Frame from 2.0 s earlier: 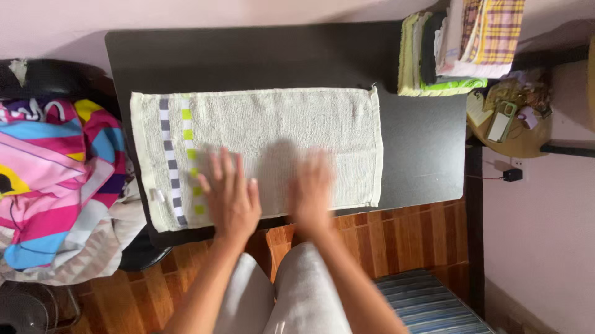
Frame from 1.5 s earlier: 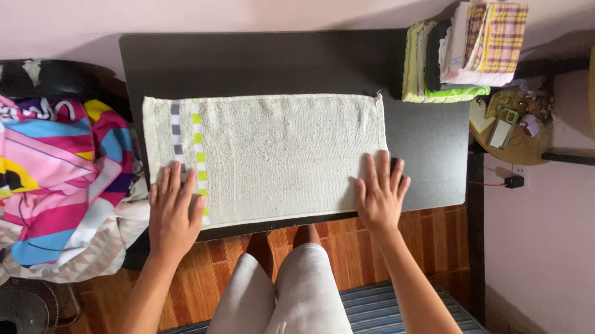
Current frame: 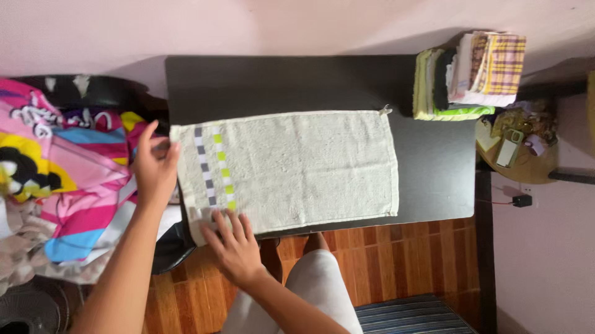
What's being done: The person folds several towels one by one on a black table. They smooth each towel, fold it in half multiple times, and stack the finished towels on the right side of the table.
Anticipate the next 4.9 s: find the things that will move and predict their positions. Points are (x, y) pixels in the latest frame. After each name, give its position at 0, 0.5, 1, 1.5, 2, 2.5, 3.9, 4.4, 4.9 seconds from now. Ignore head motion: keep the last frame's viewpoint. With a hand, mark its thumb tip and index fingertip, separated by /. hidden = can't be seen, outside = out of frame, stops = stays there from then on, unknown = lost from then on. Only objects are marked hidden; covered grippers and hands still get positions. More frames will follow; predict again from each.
pale green towel with gray and lime checkered stripes: (286, 173) (255, 195) (290, 187) (292, 177) (293, 169) (293, 162) hidden hidden hidden
left hand: (177, 146)/(158, 125) (134, 264)/(138, 248) (243, 168)/(241, 158) (267, 128)/(268, 123) (266, 121)/(266, 114) (262, 114)/(261, 107) unknown
right hand: (214, 250)/(206, 227) (249, 295)/(241, 284) (352, 227)/(349, 219) (354, 183)/(354, 180) (355, 156)/(356, 151) (353, 139)/(355, 136) unknown

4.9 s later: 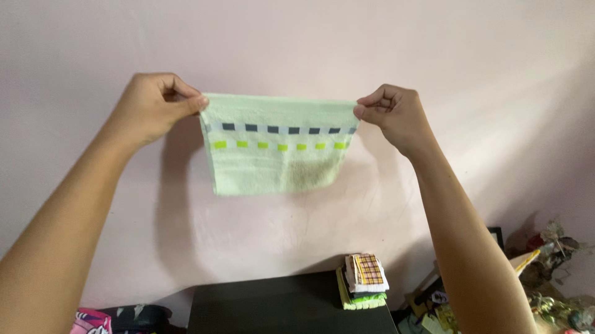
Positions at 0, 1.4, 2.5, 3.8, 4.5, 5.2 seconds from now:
pale green towel with gray and lime checkered stripes: (279, 145) (264, 292) (263, 322) (258, 323) (258, 301) (257, 316)
left hand: (204, 100)/(199, 104) outside/(237, 333) (233, 315)/(227, 309) outside/(242, 333) (230, 304)/(230, 300) outside
right hand: (356, 107)/(360, 108) (309, 312)/(305, 307) (292, 291)/(297, 291) (278, 302)/(278, 298) (298, 276)/(298, 272) outside

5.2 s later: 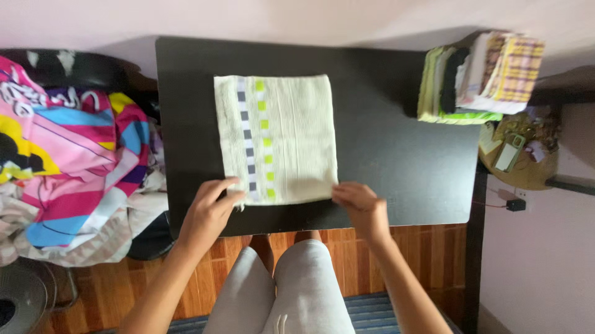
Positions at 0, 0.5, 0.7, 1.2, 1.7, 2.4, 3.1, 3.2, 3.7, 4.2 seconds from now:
pale green towel with gray and lime checkered stripes: (277, 140) (270, 144) (270, 144) (270, 144) (270, 144) (270, 175) (272, 159) stops
left hand: (232, 200)/(243, 191) (276, 126)/(270, 98) (273, 128)/(261, 99) (268, 158)/(263, 130) (265, 227)/(252, 184) (223, 217)/(221, 209) (222, 137)/(218, 145) (224, 136)/(220, 143) (228, 125)/(222, 133) (220, 138)/(208, 150)
right hand: (336, 195)/(333, 190) (276, 124)/(283, 95) (292, 122)/(294, 97) (280, 161)/(285, 133) (295, 202)/(301, 174) (324, 221)/(332, 207) (320, 141)/(331, 146) (321, 141)/(332, 147) (322, 141)/(333, 147) (312, 148)/(330, 145)

